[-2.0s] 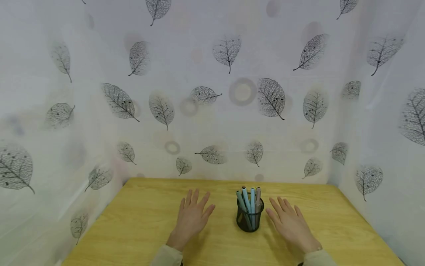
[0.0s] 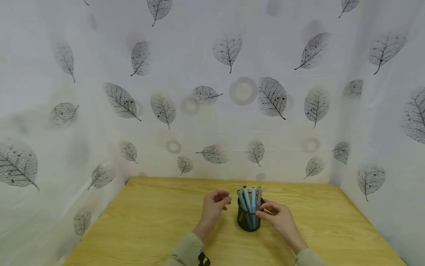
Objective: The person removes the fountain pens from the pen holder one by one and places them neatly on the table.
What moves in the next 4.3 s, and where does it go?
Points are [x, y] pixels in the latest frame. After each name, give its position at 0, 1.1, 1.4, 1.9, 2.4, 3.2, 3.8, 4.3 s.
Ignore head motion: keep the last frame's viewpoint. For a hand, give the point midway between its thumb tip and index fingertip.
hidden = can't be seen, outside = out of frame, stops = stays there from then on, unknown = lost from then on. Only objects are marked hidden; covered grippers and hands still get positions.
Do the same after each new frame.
gray-green fountain pen: [244, 207] [244, 207] [245, 207] [245, 207] [245, 207] [244, 206] [241, 201] [238, 197]
left hand: [230, 195] [242, 195] [243, 195] [243, 196] [243, 196] [242, 193] [237, 187] [232, 182]

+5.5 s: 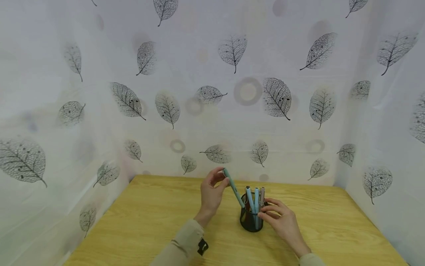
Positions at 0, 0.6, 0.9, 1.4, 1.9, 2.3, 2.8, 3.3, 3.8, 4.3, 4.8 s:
gray-green fountain pen: [234, 188] [230, 195] [228, 199] [225, 204] [223, 213] [221, 218] [218, 220] [219, 220] [218, 220] [220, 219] [221, 223]
left hand: [227, 174] [227, 178] [226, 182] [224, 186] [224, 196] [221, 204] [222, 209] stops

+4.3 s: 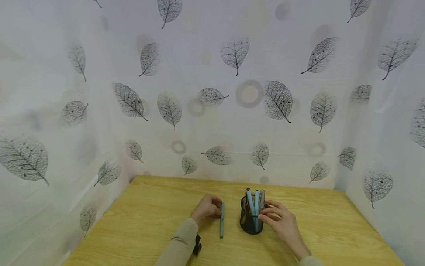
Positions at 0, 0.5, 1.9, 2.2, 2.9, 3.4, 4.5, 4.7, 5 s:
left hand: [222, 210] [222, 209] [234, 195] [238, 193] [246, 190] [249, 190] [251, 198] [252, 199] [252, 201]

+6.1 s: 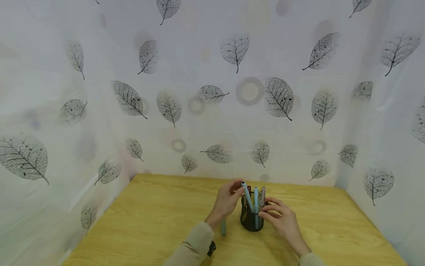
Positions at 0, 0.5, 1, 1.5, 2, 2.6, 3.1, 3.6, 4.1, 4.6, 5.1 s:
light blue fountain pen: [250, 202] [248, 198] [247, 194] [243, 190] [241, 188] [236, 186] [229, 195] [226, 200] [223, 202] [221, 205] [221, 208]
left hand: [245, 185] [244, 181] [242, 180] [238, 177] [237, 175] [232, 172] [226, 180] [224, 184] [222, 187] [220, 189] [221, 192]

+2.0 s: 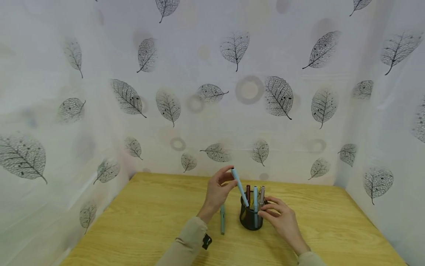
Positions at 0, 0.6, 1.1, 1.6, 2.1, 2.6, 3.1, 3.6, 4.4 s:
light blue fountain pen: [240, 187] [236, 185] [229, 193] [226, 199] [223, 201] [220, 204] [220, 207] [219, 209] [214, 214]
left hand: [236, 174] [232, 171] [225, 180] [224, 183] [221, 186] [220, 188] [220, 192] [219, 194] [214, 202]

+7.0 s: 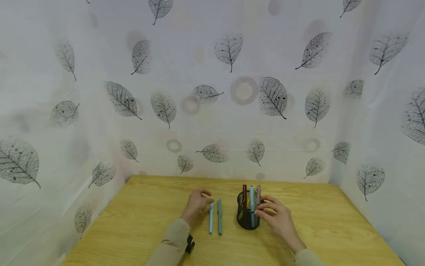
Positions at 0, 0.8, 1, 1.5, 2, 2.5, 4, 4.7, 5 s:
dark red fountain pen: [244, 202] [244, 202] [244, 202] [244, 202] [244, 202] [244, 202] [245, 202] [240, 195] [237, 188]
left hand: [212, 199] [229, 192] [233, 191] [240, 190] [244, 190] [246, 190] [246, 187] [238, 182] [235, 177]

